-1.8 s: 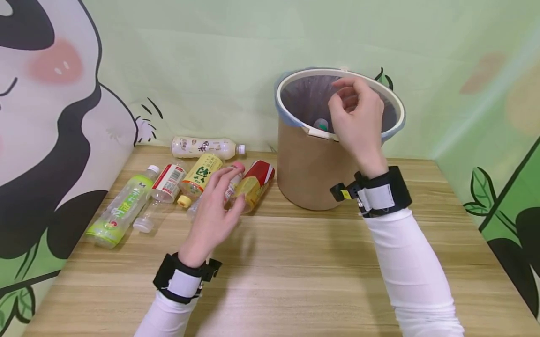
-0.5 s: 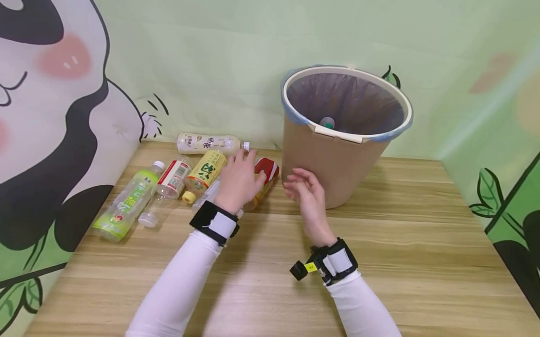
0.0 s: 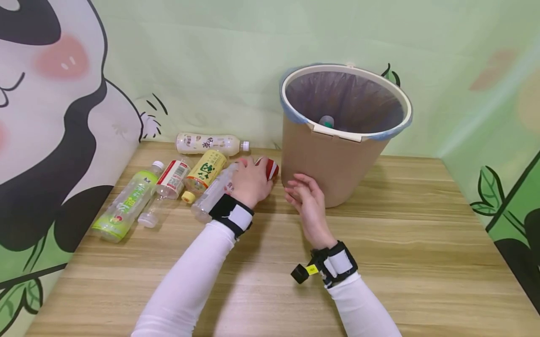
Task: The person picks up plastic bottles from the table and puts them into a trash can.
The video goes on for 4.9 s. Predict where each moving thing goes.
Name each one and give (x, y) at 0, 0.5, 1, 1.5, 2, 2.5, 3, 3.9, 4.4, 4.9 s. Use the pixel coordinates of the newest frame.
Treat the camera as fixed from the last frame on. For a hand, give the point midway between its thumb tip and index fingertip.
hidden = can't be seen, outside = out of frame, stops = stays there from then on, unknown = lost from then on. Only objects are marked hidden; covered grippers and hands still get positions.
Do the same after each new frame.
red and gold label bottle: (264, 177) (262, 180) (259, 194) (258, 199) (259, 200) (261, 193) (260, 190) (262, 185) (267, 188) (276, 190)
left hand: (266, 171) (264, 179) (261, 194) (260, 200) (262, 199) (261, 194) (257, 188) (255, 174) (259, 176) (259, 178)
right hand: (290, 180) (294, 182) (290, 185) (289, 189) (291, 189) (289, 190) (288, 191) (282, 186) stops

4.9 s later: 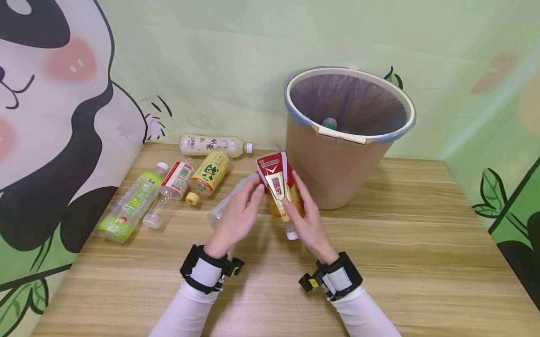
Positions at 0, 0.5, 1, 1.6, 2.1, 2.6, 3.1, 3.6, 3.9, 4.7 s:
red and gold label bottle: (280, 191) (279, 192) (278, 192) (280, 184) (275, 145) (306, 83) (355, 70) (356, 125) stops
left hand: (263, 180) (261, 182) (259, 182) (254, 179) (256, 172) (259, 173) (259, 176) (258, 177) (255, 178) (242, 174)
right hand: (284, 184) (280, 186) (280, 186) (281, 181) (275, 149) (304, 93) (349, 75) (361, 79) (352, 92) (311, 140)

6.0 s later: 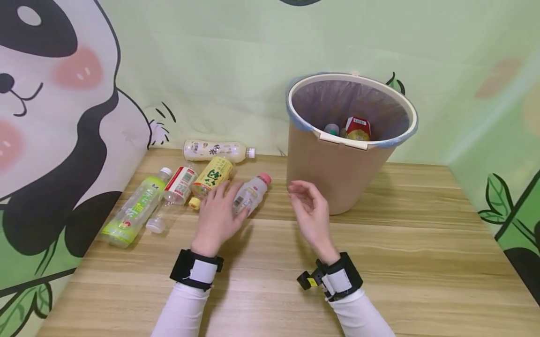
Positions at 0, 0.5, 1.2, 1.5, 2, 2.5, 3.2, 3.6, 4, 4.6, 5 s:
white bottle with pink cap: (245, 199) (245, 199) (245, 201) (246, 202) (246, 201) (244, 199) (249, 180) (259, 183) (266, 188) (271, 192) (274, 195)
left hand: (245, 193) (246, 197) (245, 200) (245, 200) (245, 201) (243, 198) (244, 183) (253, 183) (259, 184) stops

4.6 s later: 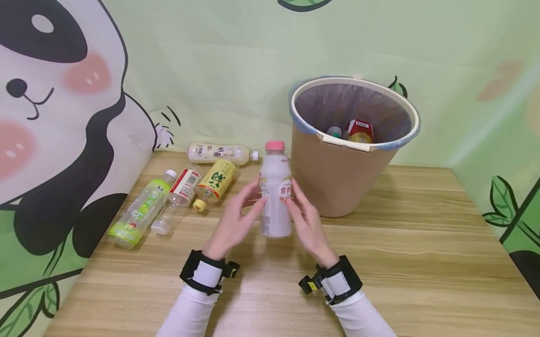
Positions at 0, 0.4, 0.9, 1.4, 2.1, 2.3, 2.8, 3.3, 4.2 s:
white bottle with pink cap: (276, 191) (278, 194) (278, 199) (277, 199) (279, 195) (278, 190) (272, 169) (288, 100) (337, 116)
left hand: (262, 186) (260, 189) (255, 189) (250, 184) (246, 181) (246, 181) (247, 178) (252, 179) (256, 181)
right hand: (286, 187) (282, 190) (279, 192) (278, 192) (281, 188) (280, 184) (275, 165) (289, 104) (357, 78)

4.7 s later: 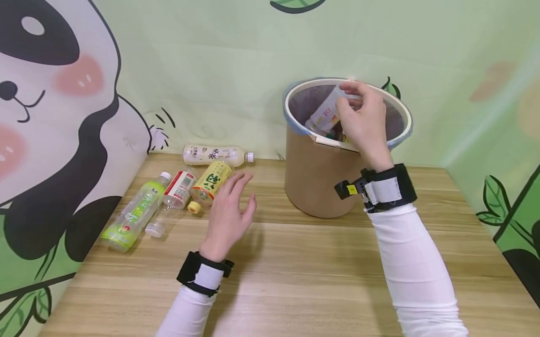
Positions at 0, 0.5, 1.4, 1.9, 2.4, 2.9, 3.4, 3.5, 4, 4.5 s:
left hand: (252, 184) (249, 184) (241, 188) (240, 193) (232, 188) (219, 174) (220, 174) (221, 175) (222, 178) (225, 182)
right hand: (333, 98) (328, 109) (282, 173) (277, 189) (273, 193) stops

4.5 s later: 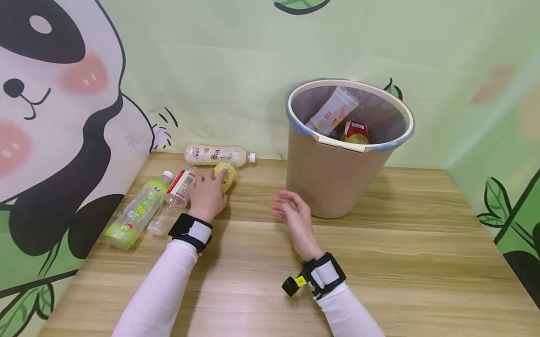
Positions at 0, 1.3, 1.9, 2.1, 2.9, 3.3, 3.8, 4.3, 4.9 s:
yellow label bottle with yellow cap: (218, 183) (235, 196) (245, 193) (251, 192) (264, 195) (266, 195) (269, 197) (274, 197) (275, 197)
left hand: (227, 181) (238, 195) (246, 189) (251, 187) (257, 186) (260, 187) (258, 189) (258, 195) (252, 192)

